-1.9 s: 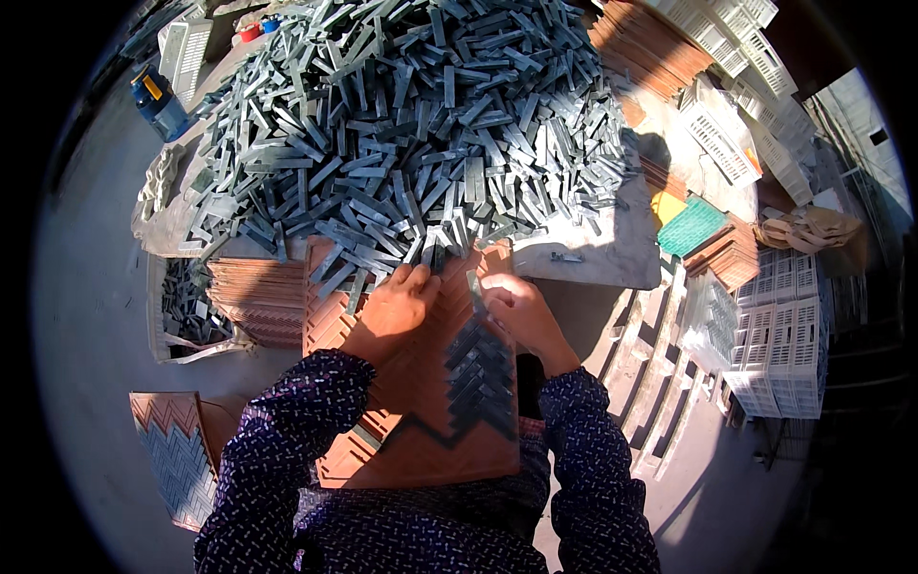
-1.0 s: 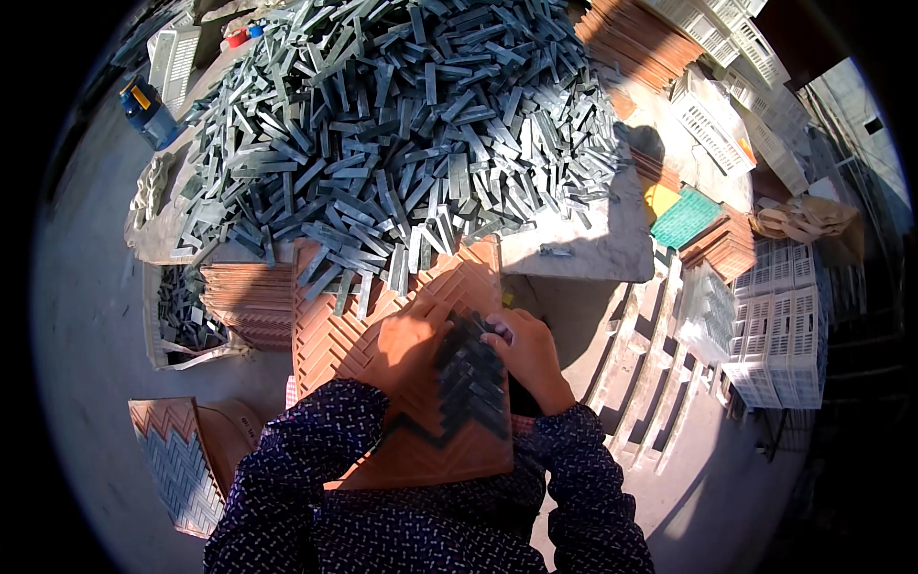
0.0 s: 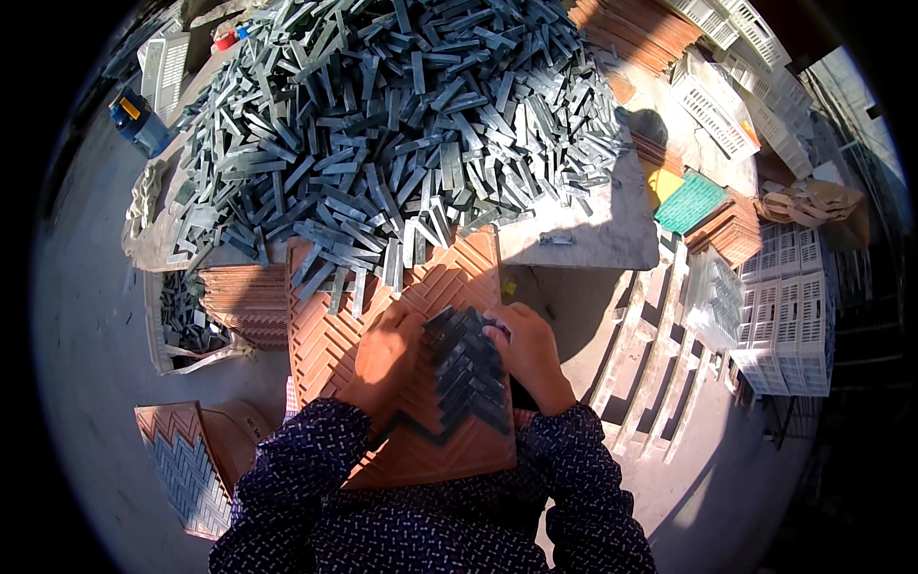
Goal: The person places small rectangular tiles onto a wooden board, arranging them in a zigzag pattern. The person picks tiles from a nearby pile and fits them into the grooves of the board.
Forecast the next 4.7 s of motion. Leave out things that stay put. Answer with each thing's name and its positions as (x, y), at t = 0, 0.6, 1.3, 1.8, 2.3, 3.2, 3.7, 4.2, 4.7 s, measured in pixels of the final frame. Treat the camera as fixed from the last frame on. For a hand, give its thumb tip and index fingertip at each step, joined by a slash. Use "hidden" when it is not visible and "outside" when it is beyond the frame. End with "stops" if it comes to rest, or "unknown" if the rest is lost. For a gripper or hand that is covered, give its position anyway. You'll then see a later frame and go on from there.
grey rectangular tile: hidden hidden (461, 254) (466, 246) (484, 300) (470, 315) hidden hidden hidden
grey rectangular tile: hidden hidden hidden hidden (432, 319) (439, 319) (444, 301) hidden hidden
left hand: (417, 333)/(420, 318) (429, 337)/(431, 314) (433, 319)/(436, 297) (416, 259)/(418, 243) (411, 337)/(409, 325) (419, 330)/(430, 332) (430, 322)/(434, 300) (433, 318)/(439, 294) (437, 308)/(444, 286)
right hand: (489, 330)/(490, 314) (482, 326)/(484, 309) (453, 269)/(461, 254) (480, 266)/(479, 252) (499, 314)/(500, 301) (456, 319)/(453, 297) (462, 287)/(459, 260) (491, 279)/(488, 265) (492, 246)/(487, 231)

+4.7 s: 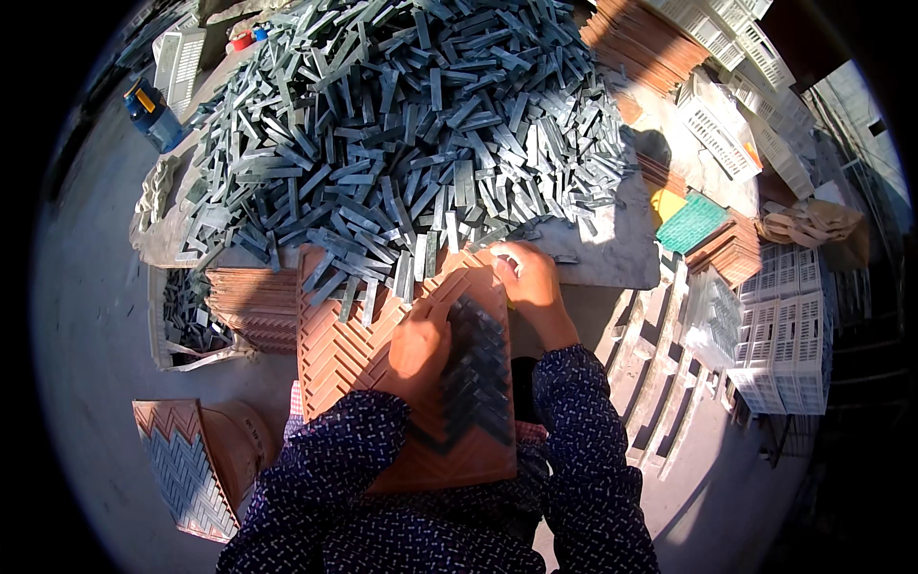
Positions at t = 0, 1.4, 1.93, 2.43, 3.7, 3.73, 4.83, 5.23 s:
grey rectangular tile: (506, 261) (485, 303) hidden hidden hidden hidden hidden hidden
grey rectangular tile: hidden hidden (461, 225) (492, 291) (489, 281) (485, 279) hidden hidden
left hand: (443, 320)/(451, 299) (434, 279)/(426, 260) (428, 274)/(427, 252) (437, 301)/(431, 287) (440, 307)/(448, 280) (439, 306)/(448, 281) (353, 396)/(356, 386) (356, 397)/(357, 386)
right hand: (499, 262)/(495, 248) (490, 312)/(489, 300) (453, 227)/(461, 209) (489, 300)/(500, 280) (484, 286)/(484, 273) (482, 283)/(482, 269) (455, 293)/(452, 278) (450, 299)/(461, 268)

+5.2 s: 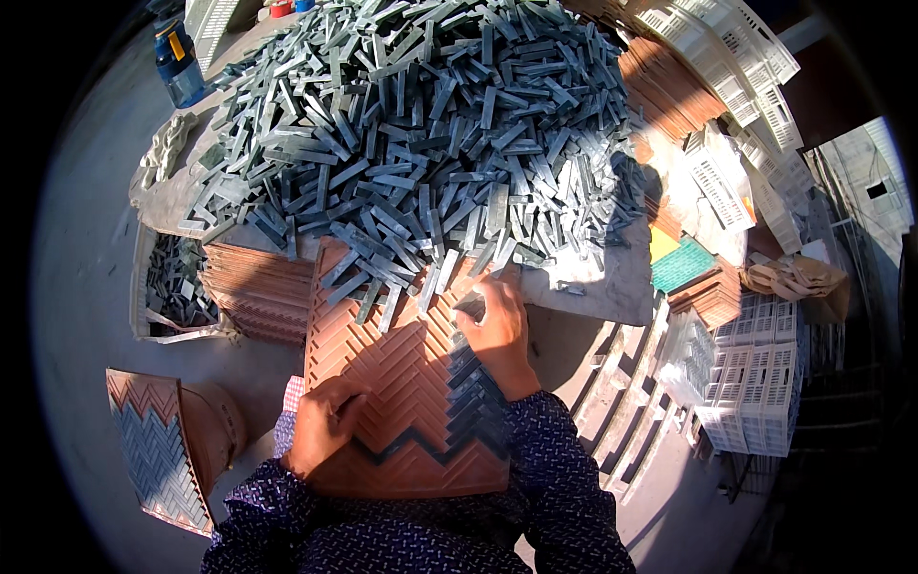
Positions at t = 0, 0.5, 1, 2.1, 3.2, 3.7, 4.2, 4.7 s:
grey rectangular tile: hidden hidden (496, 281) (427, 375) (180, 285) hidden hidden hidden
grey rectangular tile: hidden hidden hidden hidden hidden (502, 257) (505, 284) (493, 290)
left hand: (359, 400)/(362, 389) (364, 409)/(369, 397) (372, 417)/(379, 407) (397, 399)/(418, 383) (174, 316)/(188, 303) (216, 334)/(228, 325) (240, 334)/(247, 328) (255, 342)/(262, 337)
right hand: (460, 313)/(477, 285) (494, 282)/(500, 274) (476, 293)/(488, 281) (448, 357)/(446, 349) (458, 368)/(453, 358) (482, 265)/(499, 251) (498, 285)/(499, 269) (487, 282)/(493, 273)

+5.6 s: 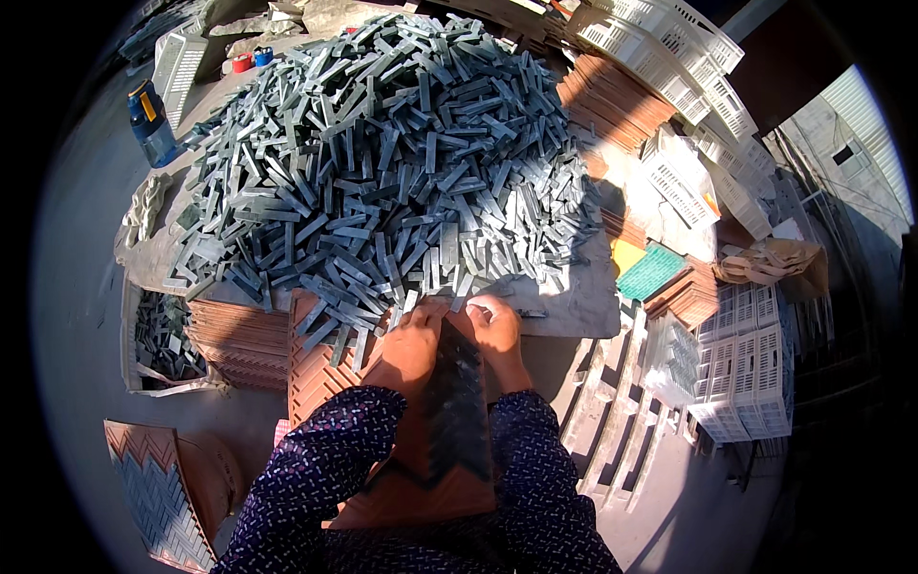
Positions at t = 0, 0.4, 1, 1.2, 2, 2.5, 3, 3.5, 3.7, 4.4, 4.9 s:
light grey rectangular tile: hidden (461, 291) (430, 377) (418, 401) (415, 455) (412, 463) hidden hidden hidden hidden hidden
light grey rectangular tile: hidden hidden hidden hidden hidden hidden (389, 332) (369, 409) stops
grey rectangular tile: hidden hidden hidden hidden hidden hidden hidden (387, 400) (389, 400) (414, 431) (413, 443)
grey rectangular tile: hidden hidden hidden hidden hidden hidden hidden (352, 403) (354, 415) (371, 434) (375, 443)
left hand: (428, 336)/(442, 311) (421, 336)/(438, 307) (311, 421)/(318, 412) (347, 449)/(353, 439) (341, 452)/(345, 439) (352, 455)/(356, 444) (368, 360)/(355, 350) (340, 423)/(337, 405) (339, 429)/(338, 417) (356, 453)/(354, 435) (361, 461)/(358, 445)
right hand: (468, 307)/(471, 303) (453, 294)/(470, 286) (434, 371)/(433, 351) (419, 396)/(419, 374) (408, 459)/(402, 438) (414, 467)/(405, 448) (391, 339)/(409, 321) (397, 417)/(399, 392) (396, 401)/(395, 379) (415, 429)/(403, 419) (408, 434)/(399, 424)

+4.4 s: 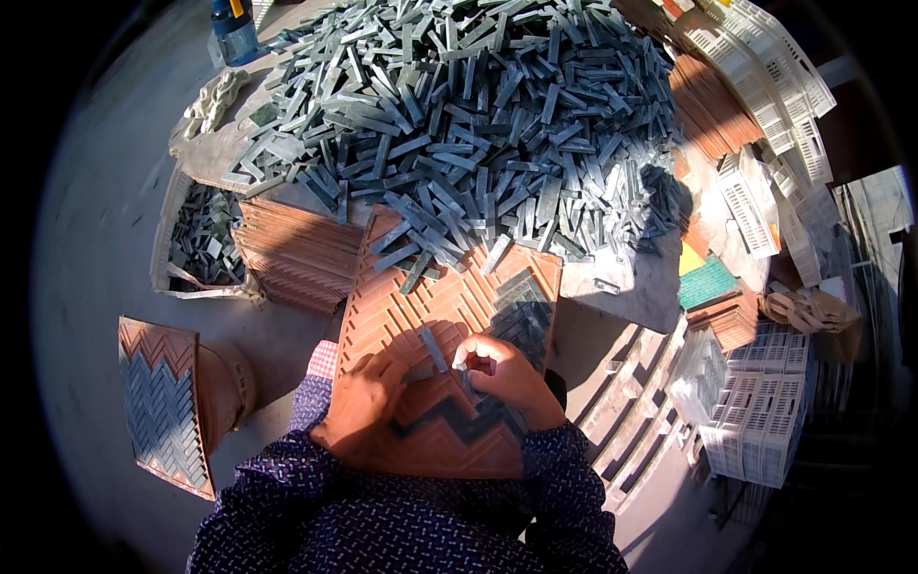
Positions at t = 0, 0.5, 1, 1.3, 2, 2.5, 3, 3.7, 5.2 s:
grey rectangular tile: (419, 373) (422, 383) (428, 397) hidden hidden hidden hidden hidden hidden
left hand: (398, 390)/(401, 371) (401, 400)/(403, 382) (413, 421)/(411, 405) (418, 419)/(420, 402) (408, 413)/(421, 396) (408, 412)/(425, 393) (403, 378)/(408, 360) (414, 403)/(413, 390) (417, 388)/(412, 369)
right hand: (466, 377)/(457, 365) (458, 381)/(451, 369) (456, 392)/(446, 374) (449, 387)/(445, 368) (443, 398)/(435, 388) (443, 370)/(445, 357) (445, 373)/(446, 355) (461, 352)/(463, 346) (457, 383)/(452, 367)

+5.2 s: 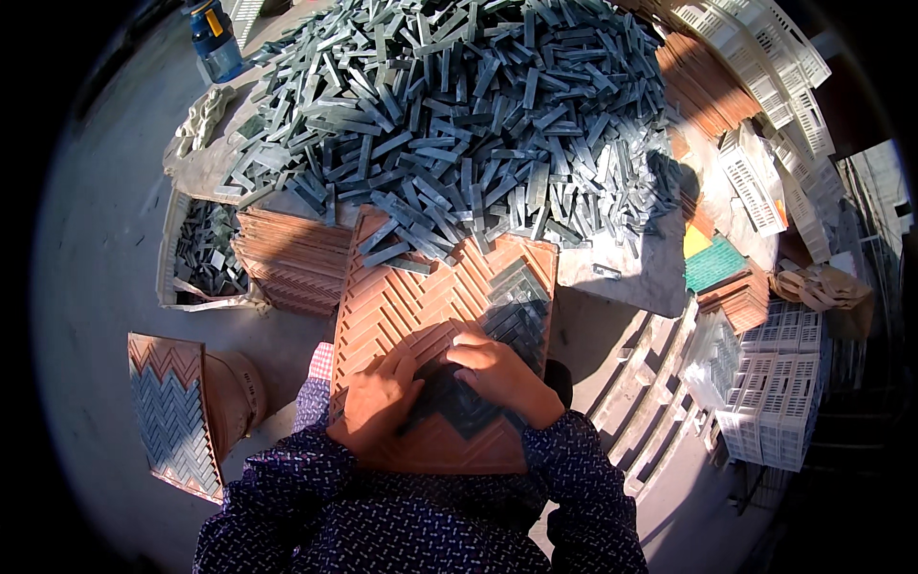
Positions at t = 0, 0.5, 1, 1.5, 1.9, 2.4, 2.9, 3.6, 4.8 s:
grey rectangular tile: hidden hidden hidden (455, 283) (456, 316) (463, 358) (466, 358) hidden hidden
dark grey rectangular tile: (409, 265) (409, 265) (409, 265) (409, 265) (395, 253) (426, 353) (429, 355) hidden hidden
left hand: (418, 385)/(412, 367) (412, 392)/(415, 372) (415, 383)/(432, 357) (407, 372)/(414, 358) (390, 284)/(399, 265) (413, 365)/(408, 346) (418, 374)/(419, 356) (417, 369)/(422, 353) (389, 339)/(389, 325)
right hand: (458, 379)/(452, 362) (460, 385)/(452, 358) (448, 361)/(447, 342) (444, 292)/(455, 276) (463, 335)/(469, 313) (462, 372)/(469, 351) (461, 366)/(464, 348) (446, 268)/(452, 250) (465, 347)/(456, 324)

